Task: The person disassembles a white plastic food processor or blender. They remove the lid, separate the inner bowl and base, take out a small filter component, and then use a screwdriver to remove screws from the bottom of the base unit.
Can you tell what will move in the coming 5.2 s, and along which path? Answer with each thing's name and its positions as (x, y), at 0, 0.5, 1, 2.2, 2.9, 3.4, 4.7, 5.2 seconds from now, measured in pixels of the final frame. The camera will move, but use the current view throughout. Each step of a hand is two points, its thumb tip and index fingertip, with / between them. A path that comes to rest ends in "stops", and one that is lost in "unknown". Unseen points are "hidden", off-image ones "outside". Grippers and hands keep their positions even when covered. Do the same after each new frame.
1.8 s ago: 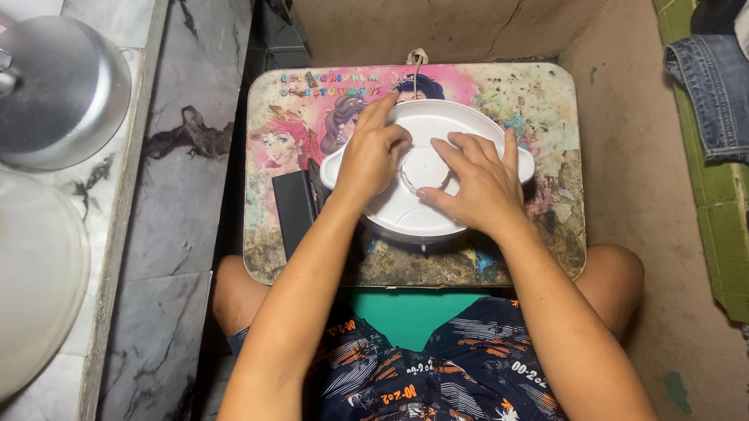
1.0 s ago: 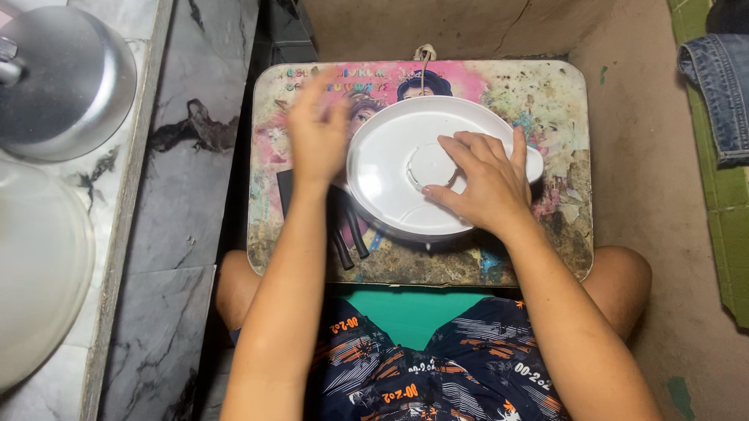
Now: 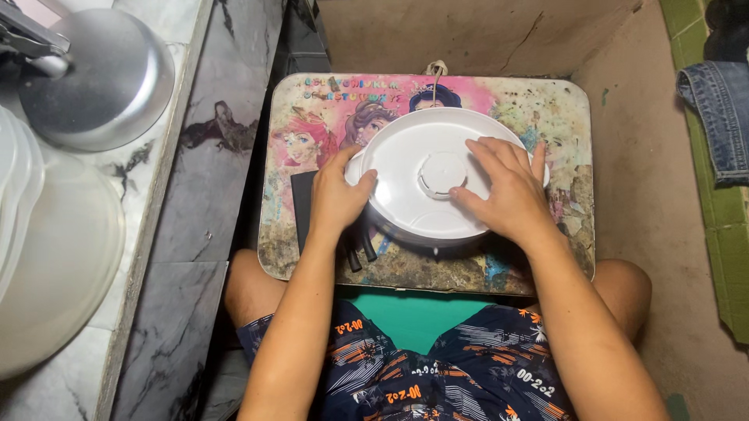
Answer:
white oval lid with handles: (445, 173) (444, 173) (401, 110) (329, 95) (326, 103) (334, 112) stops
white oval appliance base: (442, 196) (442, 196) (442, 196) (442, 177) (448, 177) (460, 179) (463, 186) (463, 186)
left hand: (371, 174)/(356, 147) (368, 162)/(360, 143) (308, 140)/(302, 120) (282, 141)/(279, 125) (281, 141)/(265, 134) (285, 156)/(274, 144) (361, 199)/(362, 186) (362, 201)/(361, 191)
right hand: (454, 198)/(470, 146) (434, 206)/(450, 151) (452, 168)/(463, 119) (399, 238)/(398, 222) (414, 241)/(418, 232) (428, 247)/(431, 241) (482, 210)/(480, 206) (468, 215)/(469, 191)

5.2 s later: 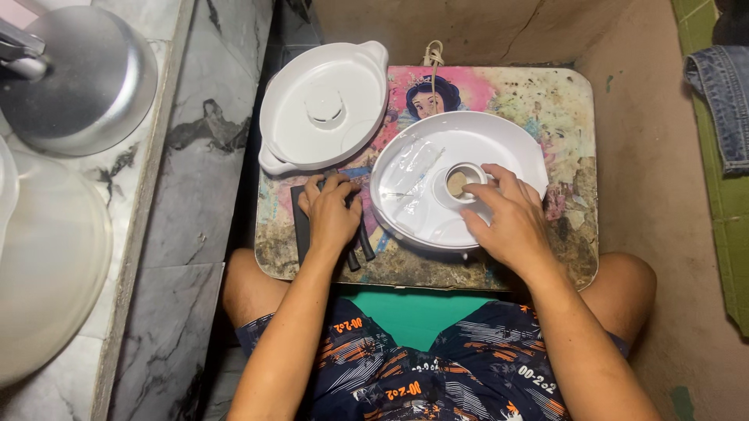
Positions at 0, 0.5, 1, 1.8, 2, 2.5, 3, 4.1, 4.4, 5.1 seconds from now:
small white plastic cylinder: (463, 182) (463, 182) (463, 182) (463, 182) (463, 182) (463, 182) (463, 182) (470, 181) (458, 190) (299, 111)
black-handled pliers: (359, 228) (359, 228) (339, 216) (343, 220) (367, 219) stops
left hand: (358, 200)/(356, 190) (357, 201)/(358, 183) (323, 178)/(323, 158) (316, 178)/(317, 162) (344, 166)/(347, 153) (438, 200)/(447, 170) (423, 194)/(433, 159) (457, 217)/(450, 144) (465, 218)/(456, 142) (321, 130)/(270, 87)
right hand: (465, 215)/(466, 190) (466, 215)/(466, 194) (344, 281)/(332, 248) (357, 298)/(346, 253) (423, 248)/(424, 224) (482, 202)/(490, 172) (461, 219)/(473, 153) (468, 188)/(503, 140) (466, 193)/(489, 148) (487, 172)/(484, 163)

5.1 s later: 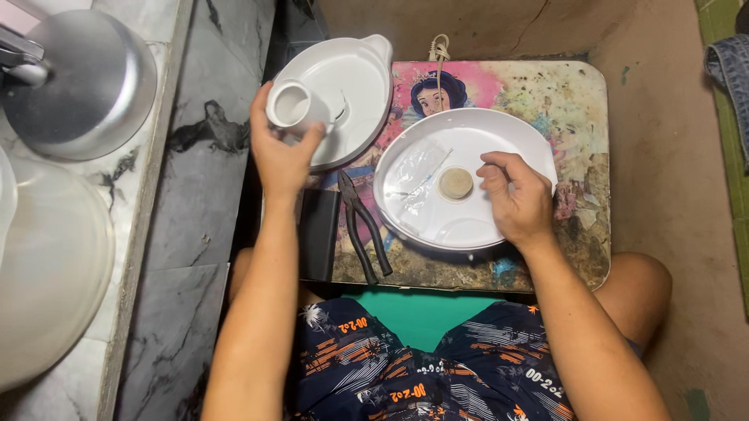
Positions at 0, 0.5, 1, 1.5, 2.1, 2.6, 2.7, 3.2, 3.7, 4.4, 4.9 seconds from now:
white oval appliance base: (463, 180) (463, 180) (463, 180) (463, 180) (463, 180) (463, 180) (463, 180) (463, 180) (463, 180) (463, 180) (485, 173)
small white plastic cylinder: (297, 108) (297, 124) stops
small clear plastic bag: (419, 178) (419, 178) (419, 178) hidden hidden (431, 178) (431, 177) (433, 172) (448, 169) (454, 171) (486, 164)
thin white wire with fuse: (428, 173) (428, 173) (428, 173) hidden hidden (427, 161) (428, 162) (428, 155) (444, 157) (421, 170) (439, 156)
left hand: (320, 127)/(268, 83) (315, 144)/(274, 104) (310, 152)/(271, 103) (424, 173)/(430, 145) (435, 175)/(436, 164) (410, 156)/(410, 143) (406, 154)/(409, 142) (408, 154)/(409, 143) (414, 160)/(421, 154) (397, 167)/(396, 172) (403, 155)/(408, 160)
right hand: (487, 166)/(485, 157) (484, 167)/(483, 160) (485, 166)/(484, 159) (484, 171)/(485, 159) (481, 172)/(483, 162) (473, 182)/(471, 160) (471, 186)/(468, 164) (456, 192)/(460, 181) (475, 170)/(478, 166) (497, 154)/(497, 152) (535, 145)/(535, 144)

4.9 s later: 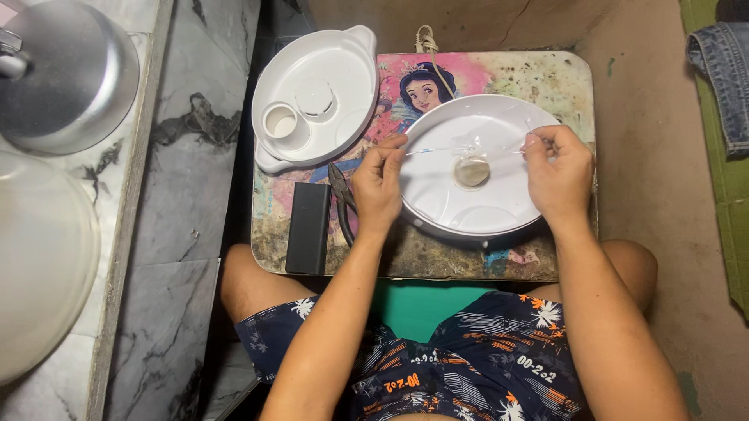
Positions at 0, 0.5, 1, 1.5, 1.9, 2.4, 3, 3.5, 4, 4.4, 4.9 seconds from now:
small clear plastic bag: (482, 158) (493, 140) (432, 178) (426, 184) (425, 183) (477, 172) (421, 177) (431, 184) (427, 194) (403, 170) (332, 120)
thin white wire with fuse: (435, 150) (363, 137) (351, 130) (346, 118) (346, 120) (369, 124) (421, 169) (429, 188) (426, 196) (395, 168) (338, 118)
left hand: (400, 149)/(405, 154) (338, 152)/(340, 155) (331, 148)/(327, 150) (328, 134)/(327, 130) (329, 135)/(329, 131) (336, 149)/(341, 139) (371, 182)/(383, 170) (399, 197)/(408, 187) (401, 190)/(407, 184) (402, 182)/(391, 150) (321, 122)/(321, 120)
right hand: (531, 138)/(531, 138) (536, 140)/(535, 139) (468, 169)/(469, 164) (459, 180)/(461, 175) (457, 179)/(460, 175) (485, 165)/(480, 166) (464, 179)/(458, 178) (452, 196)/(455, 191) (446, 203)/(444, 201) (435, 189)/(434, 181) (441, 185)/(440, 175)

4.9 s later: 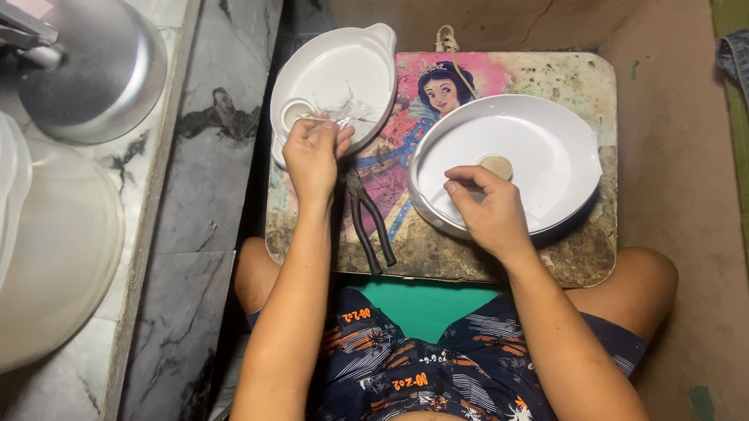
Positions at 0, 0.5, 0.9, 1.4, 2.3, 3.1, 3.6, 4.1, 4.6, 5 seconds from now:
white oval appliance base: (506, 167) (506, 167) (503, 168) (504, 170) (497, 160) (494, 133) (492, 140) (483, 136) (434, 112) (434, 124)
left hand: (329, 123)/(328, 121) (335, 130)/(322, 116) (338, 149)/(313, 122) (438, 239)/(441, 199) (453, 234)/(442, 220) (502, 206)/(473, 171) (531, 197)/(532, 168) (517, 160)/(505, 161) (407, 144)/(422, 124) (399, 161)/(386, 123)
right hand: (449, 186)/(449, 176) (451, 190)/(449, 180) (507, 184)/(506, 175) (518, 241)/(530, 217) (598, 193)/(631, 176) (548, 181)/(549, 154) (539, 176)/(551, 163) (572, 168)/(549, 167) (486, 191)/(476, 174) (512, 174)/(471, 167)

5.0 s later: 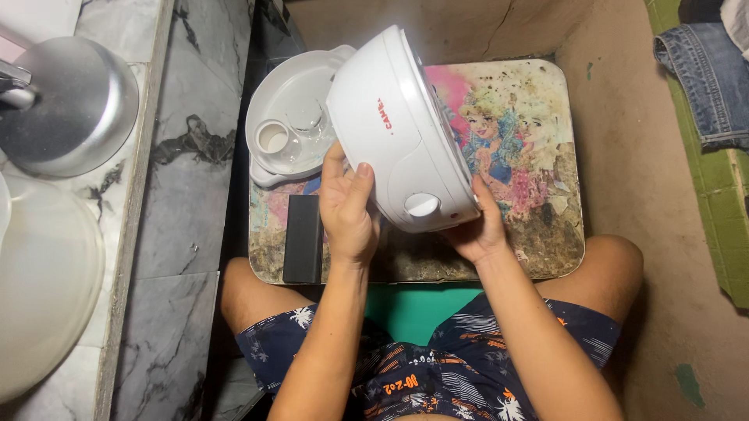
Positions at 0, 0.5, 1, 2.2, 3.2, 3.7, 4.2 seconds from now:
white oval appliance base: (400, 131) (429, 160) (435, 173) (430, 177) (421, 170) stops
left hand: (365, 165)/(352, 131) (352, 187)/(337, 163) (376, 199)/(359, 176) (350, 169)/(334, 144) (330, 193)/(322, 171) (327, 228)/(295, 186) (321, 221)/(286, 180)
right hand: (478, 174)/(441, 170) (506, 174)/(509, 139) (502, 184)/(514, 139) (499, 160)/(521, 117) (454, 162)/(457, 127) stops

